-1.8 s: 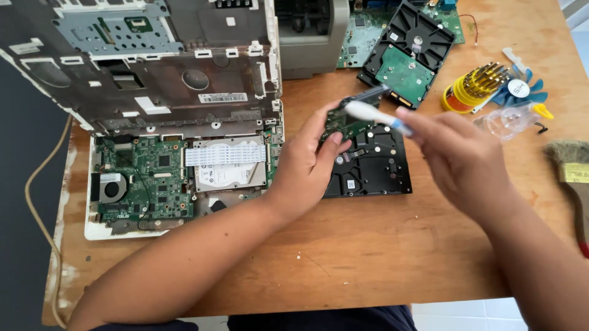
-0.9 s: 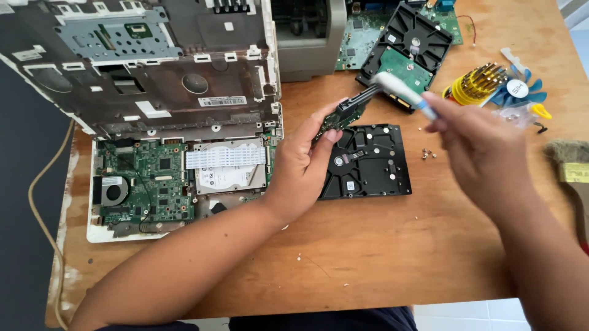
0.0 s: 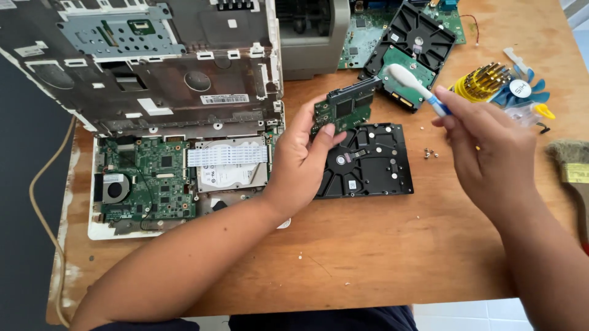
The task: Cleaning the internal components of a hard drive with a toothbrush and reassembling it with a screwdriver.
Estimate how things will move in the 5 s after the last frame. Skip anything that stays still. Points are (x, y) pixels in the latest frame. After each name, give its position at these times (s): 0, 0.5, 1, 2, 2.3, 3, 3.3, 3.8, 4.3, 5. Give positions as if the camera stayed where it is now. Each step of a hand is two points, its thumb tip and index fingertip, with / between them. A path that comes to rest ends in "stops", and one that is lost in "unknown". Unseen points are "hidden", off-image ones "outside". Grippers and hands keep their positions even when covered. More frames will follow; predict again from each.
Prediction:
blue and white toothbrush: (440, 108) (435, 113) (418, 124) (422, 122) (417, 132) (445, 104) (441, 109) (504, 124) (410, 146) (429, 121)
green hard drive circuit board: (346, 108) (351, 118) (356, 125) (360, 127) (358, 123) (351, 113) (367, 116) (388, 154) (337, 121) (348, 133)
left hand: (332, 127)/(333, 96) (335, 131)/(335, 99) (341, 136)/(343, 102) (344, 137)/(350, 109) (342, 136)/(349, 112) (338, 137)/(342, 101) (344, 142)/(357, 109) (392, 206)/(371, 109) (332, 123)/(327, 100) (330, 123)/(348, 114)
right hand: (449, 116)/(437, 90) (443, 118)/(434, 99) (426, 130)/(420, 106) (428, 131)/(422, 114) (425, 140)/(416, 119) (458, 116)/(444, 96) (453, 118)/(436, 102) (418, 157)/(410, 126) (416, 155)/(396, 129) (435, 131)/(424, 105)

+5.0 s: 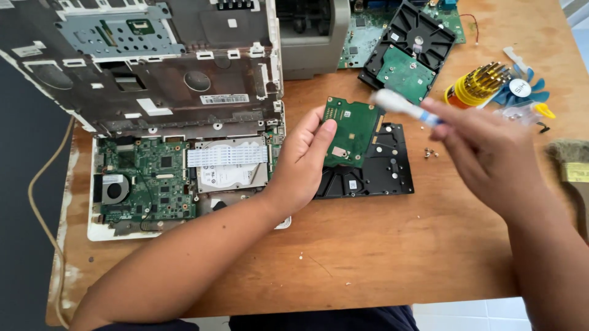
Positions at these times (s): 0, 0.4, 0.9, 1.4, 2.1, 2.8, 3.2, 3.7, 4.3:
blue and white toothbrush: (432, 120) (428, 123) (402, 151) (388, 158) (394, 147) (391, 160) (440, 130) (449, 190) (427, 119)
green hard drive circuit board: (351, 131) (354, 137) (355, 141) (353, 134) (362, 143) (338, 120) (367, 131) (377, 153) (352, 125)
left hand: (332, 121)/(350, 113) (332, 121)/(352, 123) (333, 122)/(357, 114) (315, 113)/(351, 107) (344, 132)/(358, 132) (325, 119)/(331, 109) (353, 137)/(359, 119) (371, 166)/(364, 108) (346, 144)/(324, 89)
right hand: (438, 130)/(427, 103) (433, 134)/(424, 106) (410, 166)/(399, 129) (410, 162)/(382, 145) (408, 158)/(392, 130) (405, 171)/(386, 145) (433, 142)/(426, 102) (413, 175)/(403, 169) (440, 128)/(420, 104)

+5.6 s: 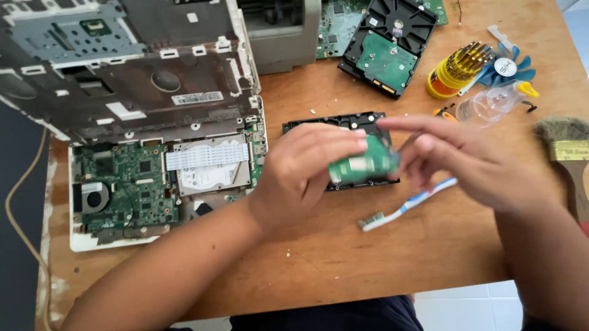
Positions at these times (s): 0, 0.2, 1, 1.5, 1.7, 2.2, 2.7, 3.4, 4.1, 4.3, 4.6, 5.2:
green hard drive circuit board: (364, 162) (377, 179) (451, 107) (411, 130) (406, 132) (422, 122) (385, 150) (372, 149) stops
left hand: (331, 152)/(362, 148) (356, 181)/(380, 167) (358, 207)/(333, 106) (359, 206)/(332, 108) (358, 205)/(333, 110) (361, 206)/(334, 111) (360, 207)/(334, 113) (358, 207)/(334, 114) (359, 206)/(335, 114) (358, 206)/(351, 125) (358, 206)/(353, 135) (358, 202)/(352, 136)
right hand: (422, 144)/(384, 122) (397, 164)/(372, 121) (480, 109)/(502, 67) (433, 129)/(438, 85) (429, 130)/(430, 92) (446, 121)/(451, 81) (408, 149)/(398, 115) (391, 149)/(389, 118) (394, 154)/(390, 115) (398, 149)/(390, 115) (397, 152)/(388, 113) (396, 151)/(388, 126)

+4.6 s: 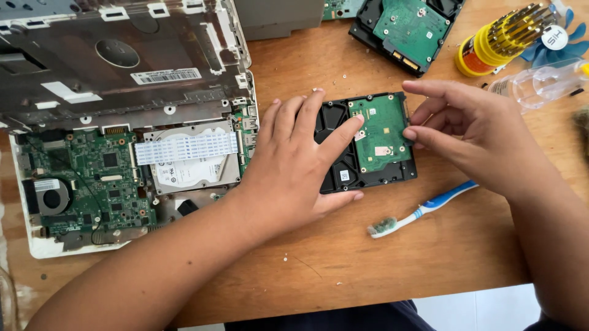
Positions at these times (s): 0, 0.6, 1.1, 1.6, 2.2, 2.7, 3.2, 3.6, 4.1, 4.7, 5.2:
left hand: (360, 199)/(360, 117) (361, 195)/(358, 118) (360, 196)/(357, 117) (361, 196)/(355, 117) (363, 196)/(371, 117) (360, 196)/(369, 131) (365, 173)/(376, 152) (384, 219)/(380, 141) (379, 197)/(380, 150) (386, 194)/(391, 140) (389, 192)/(390, 145)
right hand: (410, 137)/(403, 88) (410, 136)/(402, 104) (418, 157)/(401, 103) (409, 169)/(398, 101) (408, 162)/(402, 98) (406, 156)/(387, 154) (418, 180)/(389, 150) (477, 103)/(470, 97) (443, 126)/(447, 128) (399, 96)/(405, 94) (389, 88)/(396, 95)

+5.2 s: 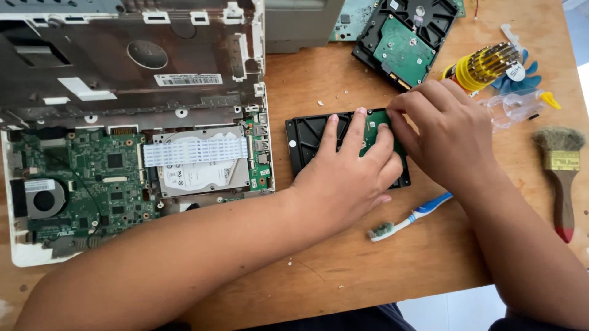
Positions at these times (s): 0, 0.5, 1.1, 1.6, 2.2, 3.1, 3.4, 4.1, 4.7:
orange and black screwdriver: (497, 123) (497, 123) (497, 123) (497, 123) (544, 91) (469, 70) (471, 72) (472, 77) (474, 79)
right hand: (390, 103)/(397, 109) (393, 102)/(400, 110) (395, 116)/(396, 117) (474, 116)/(467, 110) (496, 105)/(533, 78) (448, 87)/(491, 49) (450, 91)/(494, 55) (446, 97)/(490, 65) (448, 99)/(492, 64)

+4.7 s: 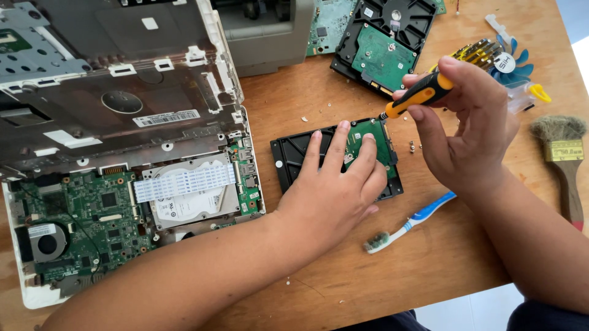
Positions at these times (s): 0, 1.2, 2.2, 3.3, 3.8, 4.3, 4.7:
right hand: (416, 106)/(450, 70) (433, 102)/(449, 68) (434, 99)/(441, 73) (438, 86)/(456, 72) (456, 86)/(454, 72) (458, 79)/(442, 68) (460, 87)/(451, 71)

